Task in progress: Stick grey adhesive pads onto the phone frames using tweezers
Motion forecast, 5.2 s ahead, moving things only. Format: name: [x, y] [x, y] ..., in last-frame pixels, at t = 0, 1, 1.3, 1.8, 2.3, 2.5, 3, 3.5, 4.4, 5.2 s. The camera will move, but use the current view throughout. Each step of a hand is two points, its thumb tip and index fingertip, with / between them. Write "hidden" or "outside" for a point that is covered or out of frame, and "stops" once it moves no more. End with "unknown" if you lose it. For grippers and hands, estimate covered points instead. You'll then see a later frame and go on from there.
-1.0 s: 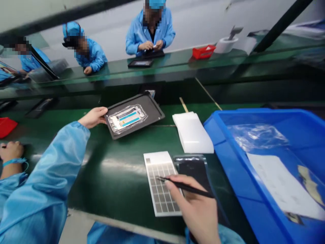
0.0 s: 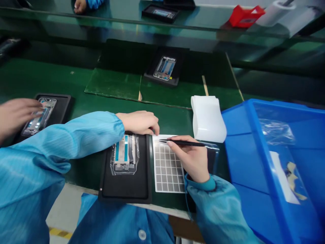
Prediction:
black tweezers: [184, 143] [180, 146] [180, 145] [192, 145] [176, 154] [157, 156] [153, 153] [149, 149] [144, 139] [142, 136]
grey adhesive pad: hidden [158, 145] [158, 144] [163, 147] [141, 150] [126, 152] [123, 149] [122, 148] [125, 137] [124, 136]
left hand: [154, 134]/[156, 137] [149, 131]/[156, 140] [150, 131]/[156, 140] [149, 130]/[157, 140] [123, 141]/[124, 144] [123, 151]/[123, 153] [119, 148]/[119, 151] [119, 147]/[120, 150] [113, 146]/[116, 142] [114, 146]/[116, 142]
right hand: [168, 141]/[171, 140] [166, 143]/[169, 142] [167, 143]/[169, 141] [177, 144]/[182, 142] [157, 151]/[161, 149] [139, 153]/[140, 151] [137, 152]/[138, 149] [135, 150]/[138, 145] [131, 137]/[134, 137] [130, 135]/[132, 135]

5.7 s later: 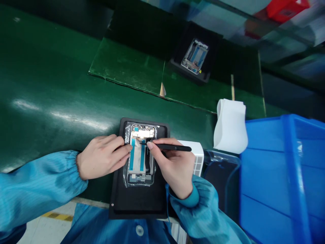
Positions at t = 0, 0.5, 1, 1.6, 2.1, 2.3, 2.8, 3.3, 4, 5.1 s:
black tweezers: [168, 146] [167, 147] [167, 147] [168, 147] [170, 145] [170, 145] [170, 144] [223, 181] [218, 200] [239, 194]
black tray with phone frame: [141, 167] [141, 167] [141, 167] [141, 167] [141, 167] [141, 167] [141, 167] [117, 171] hidden hidden
black tray with phone frame: [195, 55] [195, 55] [195, 55] [195, 55] [195, 55] [195, 55] [195, 55] [195, 55] [205, 48] [110, 159]
left hand: [128, 153]/[130, 147] [128, 154]/[129, 147] [131, 155]/[133, 144] [132, 158]/[136, 141] [130, 159]/[139, 145] [129, 160]/[137, 144] [132, 157]/[137, 140] [95, 136]/[88, 139] [178, 72]/[176, 62] [123, 107]/[125, 97]
right hand: [149, 142]/[153, 142] [150, 143]/[153, 143] [149, 143]/[153, 143] [151, 143]/[154, 142] [153, 142]/[157, 141] [153, 141]/[156, 140] [153, 141]/[156, 140] [198, 173]/[199, 171] [203, 189]/[213, 196] [218, 183]/[221, 181]

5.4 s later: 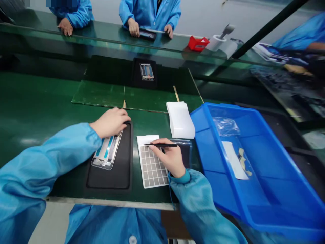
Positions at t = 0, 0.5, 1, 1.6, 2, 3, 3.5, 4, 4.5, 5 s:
black tweezers: [161, 145] [160, 148] [160, 148] [168, 157] [163, 157] [141, 142] [134, 140] [130, 138] stops
black tray with phone frame: [111, 155] [113, 151] [113, 151] [113, 151] [113, 151] [114, 152] [118, 160] stops
grey adhesive pad: hidden [142, 149] [142, 150] [141, 155] [136, 155] [119, 143] [114, 143] stops
left hand: [127, 128]/[131, 126] [138, 147]/[138, 143] [138, 147]/[138, 143] [142, 154]/[143, 152] [136, 153]/[137, 154] [97, 151]/[103, 133] [104, 166]/[105, 148] [106, 149]/[108, 141] stops
right hand: [151, 146]/[153, 144] [150, 148]/[152, 146] [150, 148]/[151, 147] [154, 155]/[158, 153] [149, 156]/[153, 154] [130, 140]/[133, 140] [122, 140]/[125, 141] [119, 139]/[121, 140] stops

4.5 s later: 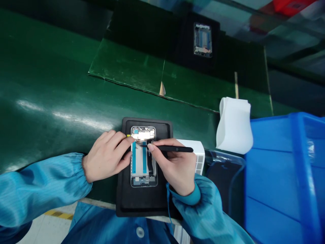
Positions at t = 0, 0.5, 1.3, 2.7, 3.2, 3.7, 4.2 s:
black tweezers: [169, 148] [168, 148] [168, 149] [175, 146] [174, 143] [221, 194] [208, 195]
black tray with phone frame: [146, 165] [146, 165] [146, 165] [146, 165] [147, 175] [43, 159] hidden
black tray with phone frame: [199, 43] [199, 43] [199, 43] [199, 43] [199, 43] [199, 43] [207, 35]
left hand: [130, 151]/[133, 141] [129, 152]/[133, 140] [131, 153]/[137, 145] [130, 155]/[137, 144] [123, 148]/[123, 134] [53, 96]/[54, 82] [190, 65]/[190, 53]
right hand: [151, 144]/[154, 144] [150, 144]/[152, 144] [150, 145]/[152, 144] [157, 142]/[159, 141] [157, 141]/[158, 139] [200, 190]/[203, 190] [196, 184]/[203, 192]

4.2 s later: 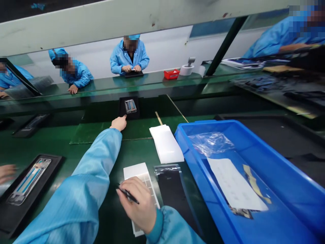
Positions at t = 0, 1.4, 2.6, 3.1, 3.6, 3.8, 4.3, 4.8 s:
black tweezers: [128, 195] [145, 182] [148, 179] [132, 187] [120, 191] [117, 190] [118, 182] [105, 179]
black tray with phone frame: [129, 108] [102, 195] stops
grey adhesive pad: hidden hidden hidden [110, 196] [99, 197] [97, 197] [101, 186] [92, 185]
left hand: [126, 121]/[125, 116] [104, 157]/[112, 152] [126, 182]/[126, 182] [109, 185]/[114, 184] [98, 192]/[99, 195] [96, 192]/[96, 195] [86, 182]/[89, 180] [83, 191]/[87, 191]
right hand: [122, 190]/[120, 191] [135, 184]/[138, 181] [137, 182]/[141, 180] [120, 189]/[125, 186] [108, 193]/[112, 189] [105, 193]/[110, 189] [108, 181]/[113, 181] [95, 182]/[99, 182]

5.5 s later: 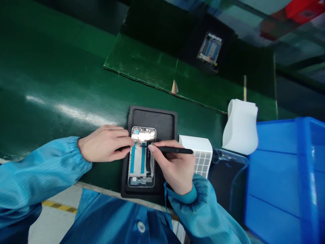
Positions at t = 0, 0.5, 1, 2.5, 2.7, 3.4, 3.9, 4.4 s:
black tweezers: [170, 149] [169, 149] [169, 149] [173, 147] [173, 145] [234, 177] [241, 186] [232, 183]
black tray with phone frame: [149, 154] [149, 154] [149, 154] [149, 154] [149, 154] [136, 151] [116, 154] [116, 154]
black tray with phone frame: [209, 47] [209, 47] [209, 47] [209, 47] [209, 47] [209, 47] [209, 47] [216, 42]
left hand: [130, 147]/[130, 147] [129, 147]/[131, 147] [130, 147]/[131, 147] [128, 157]/[138, 147] [125, 157]/[135, 148] [97, 122]/[97, 110] [160, 79]/[159, 66] [192, 59]/[188, 56]
right hand: [151, 145]/[154, 145] [151, 146]/[154, 145] [150, 146]/[153, 145] [156, 142]/[158, 142] [156, 141]/[158, 140] [210, 168]/[211, 167] [226, 174]/[234, 180] [215, 172]/[228, 178]

